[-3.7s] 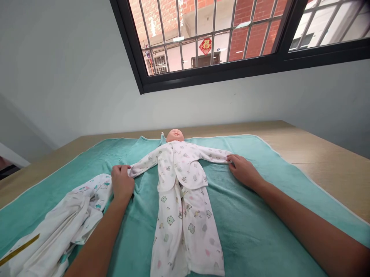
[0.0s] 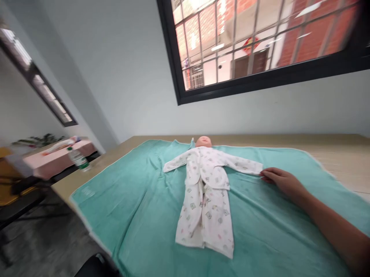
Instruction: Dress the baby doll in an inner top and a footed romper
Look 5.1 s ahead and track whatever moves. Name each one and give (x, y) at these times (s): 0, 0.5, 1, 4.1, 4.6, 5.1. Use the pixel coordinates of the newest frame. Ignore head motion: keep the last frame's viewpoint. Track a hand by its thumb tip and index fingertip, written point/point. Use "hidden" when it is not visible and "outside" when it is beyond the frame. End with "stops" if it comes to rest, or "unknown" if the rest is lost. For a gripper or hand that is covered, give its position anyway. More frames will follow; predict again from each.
baby doll in printed pants: (205, 180) (205, 180) (205, 180) (205, 180) (205, 180) (225, 171)
white printed baby top: (205, 165) (205, 165) (205, 165) (205, 165) (205, 165) (225, 158)
right hand: (264, 172)/(261, 175) (267, 170)/(264, 173) (273, 170)/(268, 166) outside (308, 178)/(311, 173) (251, 170)/(248, 177)

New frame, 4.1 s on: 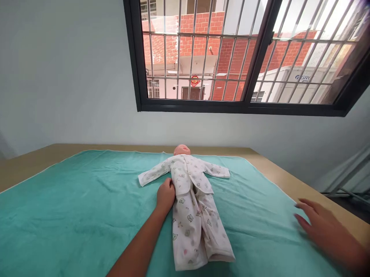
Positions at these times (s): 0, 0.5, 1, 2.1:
baby doll in printed pants: (188, 187) (188, 187) (200, 183) (205, 202)
white printed baby top: (187, 171) (187, 171) (199, 170) (204, 185)
left hand: (173, 184)/(176, 185) (175, 183)/(177, 182) (180, 178)/(177, 174) (179, 184)/(181, 190)
right hand: (295, 216)/(293, 210) (238, 178)/(238, 174) (211, 178)/(208, 185) (215, 187)/(218, 197)

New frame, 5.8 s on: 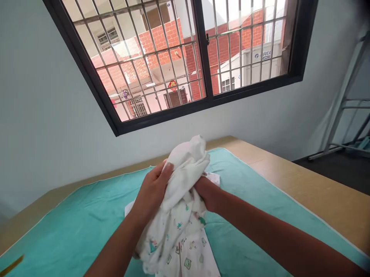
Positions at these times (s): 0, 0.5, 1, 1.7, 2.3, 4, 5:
white printed baby top: (213, 179) (213, 179) (213, 179) (213, 179) (213, 179) (147, 190) (150, 190)
white romper with teal prints: (173, 204) hidden hidden (197, 187) stops
left hand: (175, 166)/(180, 169) (159, 182)/(163, 177) (153, 201)/(156, 196) (153, 200)/(155, 197) (153, 201)/(156, 199) (162, 173)/(167, 174) (162, 176)/(167, 175)

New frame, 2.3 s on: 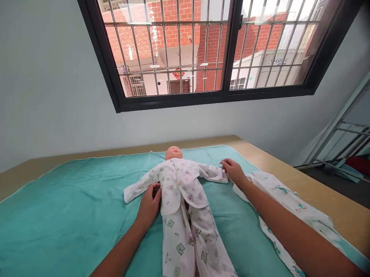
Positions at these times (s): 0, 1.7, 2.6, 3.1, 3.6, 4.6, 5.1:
white printed baby top: (180, 180) (177, 186) (179, 186) stops
left hand: (161, 189)/(162, 188) (172, 162)/(177, 163) (171, 165)/(176, 164) (171, 162)/(176, 162) (176, 169)/(181, 164) (178, 174)/(182, 174) (175, 174)/(178, 175)
right hand: (223, 164)/(223, 166) (165, 165)/(166, 163) (173, 162)/(177, 164) (173, 163)/(175, 164) (177, 177)/(174, 172) (185, 176)/(180, 174) (181, 175)/(179, 172)

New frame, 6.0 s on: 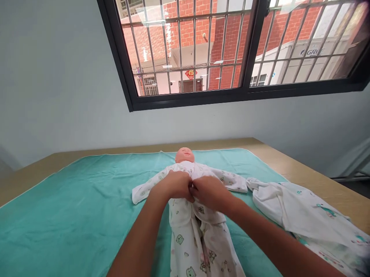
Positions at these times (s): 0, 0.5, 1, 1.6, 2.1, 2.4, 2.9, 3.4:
white printed baby top: (191, 183) (194, 179) (192, 181) (191, 181) (191, 180) (191, 180) (212, 181) (213, 182)
left hand: (193, 200)/(189, 197) (195, 191)/(191, 195) (190, 196)/(192, 195) (191, 193)/(193, 194) (193, 197)/(198, 195) (194, 197)/(197, 196) (180, 190)/(168, 198) (144, 193)/(145, 194)
right hand: (192, 190)/(197, 196) (186, 211)/(194, 201) (198, 200)/(194, 202) (197, 196)/(199, 204) (202, 198)/(195, 200) (197, 195)/(199, 200) (232, 193)/(230, 191) (233, 196)/(229, 192)

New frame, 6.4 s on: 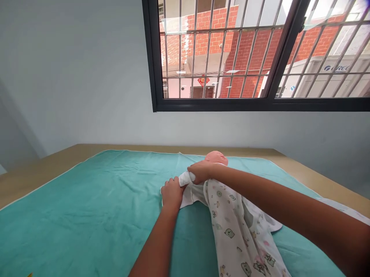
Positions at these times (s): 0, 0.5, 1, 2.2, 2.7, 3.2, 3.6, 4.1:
baby doll in printed pants: hidden (241, 206) (240, 205) (234, 212) (228, 206) (213, 209) (211, 210) (203, 211)
white printed baby top: (194, 193) (200, 190) (198, 189) (254, 201) (255, 197) (247, 196) (248, 200) (241, 200)
left hand: (185, 183)/(178, 184) (184, 181)/(177, 185) (181, 179)/(176, 186) (234, 183)/(237, 179) (245, 188)/(239, 177) (230, 183)/(229, 172) (235, 189)/(235, 184) (235, 185)/(229, 179)

